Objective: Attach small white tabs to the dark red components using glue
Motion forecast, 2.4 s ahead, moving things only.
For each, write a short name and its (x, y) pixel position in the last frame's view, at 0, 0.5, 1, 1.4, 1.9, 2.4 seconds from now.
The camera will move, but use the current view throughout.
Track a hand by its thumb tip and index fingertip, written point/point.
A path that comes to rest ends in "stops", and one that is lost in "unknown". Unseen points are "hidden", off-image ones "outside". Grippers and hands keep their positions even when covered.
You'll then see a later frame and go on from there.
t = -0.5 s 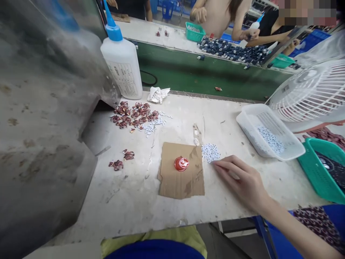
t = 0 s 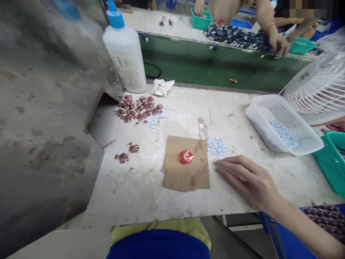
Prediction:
dark red component: hidden hidden (169, 192) (172, 193) (170, 190) (180, 188)
small white tab: hidden (220, 166) (218, 164) (200, 157) (194, 155) (191, 182)
right hand: (226, 172)/(217, 165) (222, 169)/(222, 164) (225, 167)/(219, 167) (204, 160)/(201, 157) (200, 157)/(194, 156) (198, 182)/(192, 182)

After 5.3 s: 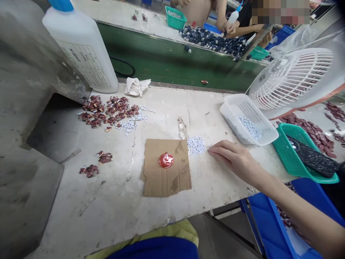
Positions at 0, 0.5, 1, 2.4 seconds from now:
dark red component: hidden hidden (135, 209) (153, 206)
small white tab: hidden (182, 162) (173, 159) (164, 201)
right hand: (214, 154)/(207, 152) (189, 163)/(183, 163) (180, 161)/(173, 161) (172, 201)/(164, 203)

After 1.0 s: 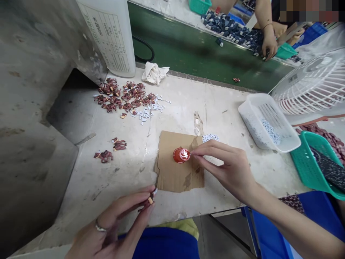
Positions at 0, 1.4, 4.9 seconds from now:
dark red component: (149, 200) (171, 201) hidden
small white tab: (190, 154) (188, 197) hidden
left hand: (147, 209)/(143, 197) (169, 201)/(171, 195) unknown
right hand: (198, 157)/(192, 156) (195, 198)/(189, 201) (225, 164)/(225, 163)

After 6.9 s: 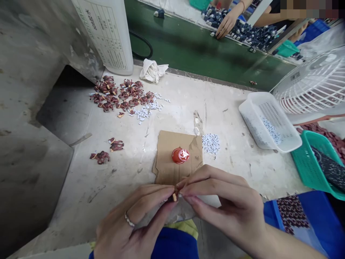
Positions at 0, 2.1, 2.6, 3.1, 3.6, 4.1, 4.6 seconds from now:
dark red component: hidden hidden hidden (143, 210) (153, 202) (167, 199) (169, 197)
small white tab: hidden hidden (212, 157) (188, 151) (188, 155) (184, 193) (176, 193)
right hand: (190, 199)/(181, 199) (221, 161)/(216, 161) (220, 164)/(212, 161) (199, 156)/(189, 155) (199, 157)/(190, 158) (192, 194)/(184, 199) (185, 197)/(175, 197)

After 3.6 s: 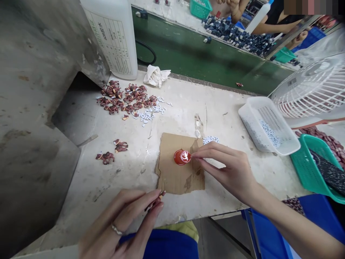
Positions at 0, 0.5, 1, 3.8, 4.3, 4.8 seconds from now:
dark red component: (157, 201) (170, 198) (172, 196) hidden hidden hidden
small white tab: (190, 156) (187, 192) (179, 191) hidden hidden hidden
small white tab: hidden hidden hidden (198, 154) (191, 157) (195, 166)
left hand: (153, 201)/(158, 192) (167, 197)/(165, 192) (169, 198)/(169, 193) unknown
right hand: (200, 159)/(192, 159) (194, 193)/(187, 197) (188, 196)/(179, 195) (204, 156)/(198, 155) (199, 158)/(192, 159) (200, 168)/(195, 168)

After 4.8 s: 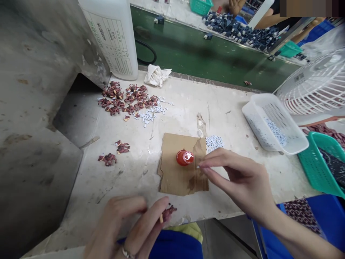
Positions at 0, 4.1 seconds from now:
right hand: (203, 169)/(199, 169) (204, 159)/(196, 157)

